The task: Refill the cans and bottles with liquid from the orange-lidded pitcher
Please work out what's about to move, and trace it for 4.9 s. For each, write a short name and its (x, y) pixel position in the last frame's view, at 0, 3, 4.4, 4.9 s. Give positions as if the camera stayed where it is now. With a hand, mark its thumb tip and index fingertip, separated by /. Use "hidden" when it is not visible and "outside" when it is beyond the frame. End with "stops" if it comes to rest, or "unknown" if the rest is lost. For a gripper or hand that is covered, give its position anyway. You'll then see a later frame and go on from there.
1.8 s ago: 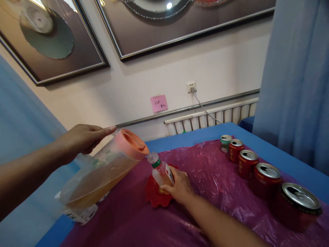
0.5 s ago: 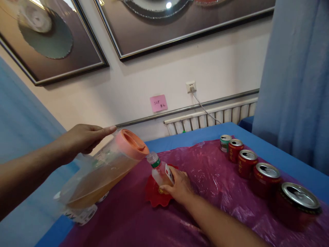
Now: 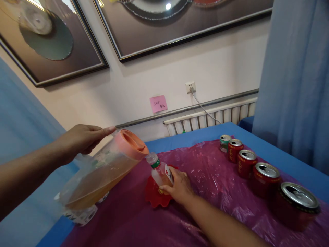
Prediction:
clear pitcher with orange lid: (105, 169) (104, 170) (111, 197) (108, 200)
left hand: (118, 128)/(93, 141) (118, 129)/(92, 142) (78, 191)/(75, 210) (66, 210)/(72, 215)

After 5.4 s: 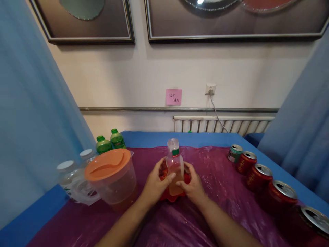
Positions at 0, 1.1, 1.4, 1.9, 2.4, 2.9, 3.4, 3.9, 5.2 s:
small clear bottle with green neck band: (175, 169) (170, 169) (170, 170) (171, 169) (169, 170) (171, 171) (170, 170) (168, 169) (170, 171)
white bottle cap: hidden (197, 199) (197, 196) (185, 147) (179, 150) (181, 152) (179, 152) (177, 150) (180, 152)
left hand: (174, 172)/(169, 158) (170, 174)/(163, 160) (170, 174)/(164, 161) (171, 178)/(167, 162) (169, 178)/(167, 162) (169, 181)/(169, 163) (169, 178)/(166, 161) (168, 176)/(165, 161) (169, 181)/(168, 162)
right hand: (176, 182)/(181, 163) (197, 191)/(194, 187) (199, 199)/(191, 189) (186, 147)/(190, 145) (180, 153)/(180, 148) (183, 156)/(180, 148) (178, 156)/(183, 147) (180, 151)/(183, 143) (179, 155)/(179, 148)

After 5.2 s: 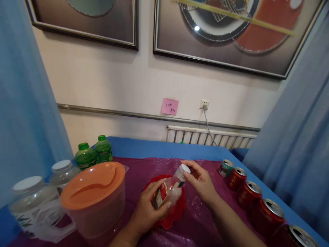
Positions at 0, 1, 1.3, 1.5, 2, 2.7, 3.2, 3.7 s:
small clear bottle with green neck band: (169, 190) (169, 190) (168, 189) (167, 189) (167, 188) (165, 188) (176, 182) (212, 158)
white bottle cap: (185, 169) (184, 169) (182, 168) (181, 168) (179, 166) (169, 160) (181, 154) (217, 145)
left hand: (167, 203)/(166, 180) (167, 202)/(165, 179) (167, 200)/(165, 179) (167, 200)/(164, 178) (166, 198)/(163, 178) (165, 192)/(159, 175) (166, 193)/(162, 176) (166, 194)/(167, 183)
right hand: (184, 173)/(182, 164) (184, 170)/(186, 160) (187, 168)/(185, 157) (184, 168)/(186, 158) (183, 169)/(184, 159) (176, 181)/(180, 166) (177, 189)/(179, 176) (208, 161)/(214, 161)

